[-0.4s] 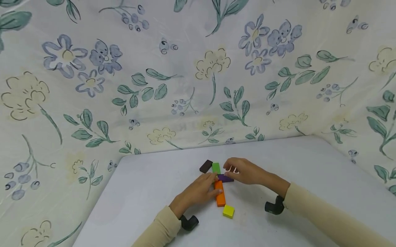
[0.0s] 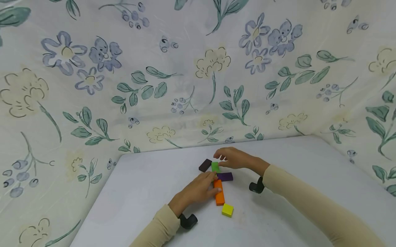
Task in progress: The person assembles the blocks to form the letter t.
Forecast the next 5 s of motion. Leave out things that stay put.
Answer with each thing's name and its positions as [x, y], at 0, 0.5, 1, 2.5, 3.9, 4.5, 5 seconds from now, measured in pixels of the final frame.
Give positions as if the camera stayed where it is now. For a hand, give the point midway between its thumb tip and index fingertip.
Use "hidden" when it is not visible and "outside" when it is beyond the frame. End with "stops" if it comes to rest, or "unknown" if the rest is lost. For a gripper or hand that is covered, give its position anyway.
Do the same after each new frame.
dark brown rectangular block: [205, 165] [205, 165] [205, 166] [206, 160] [227, 183] [241, 196] [247, 208]
right hand: [212, 163] [203, 163] [201, 166] [202, 162] [224, 185] [237, 199] [242, 211]

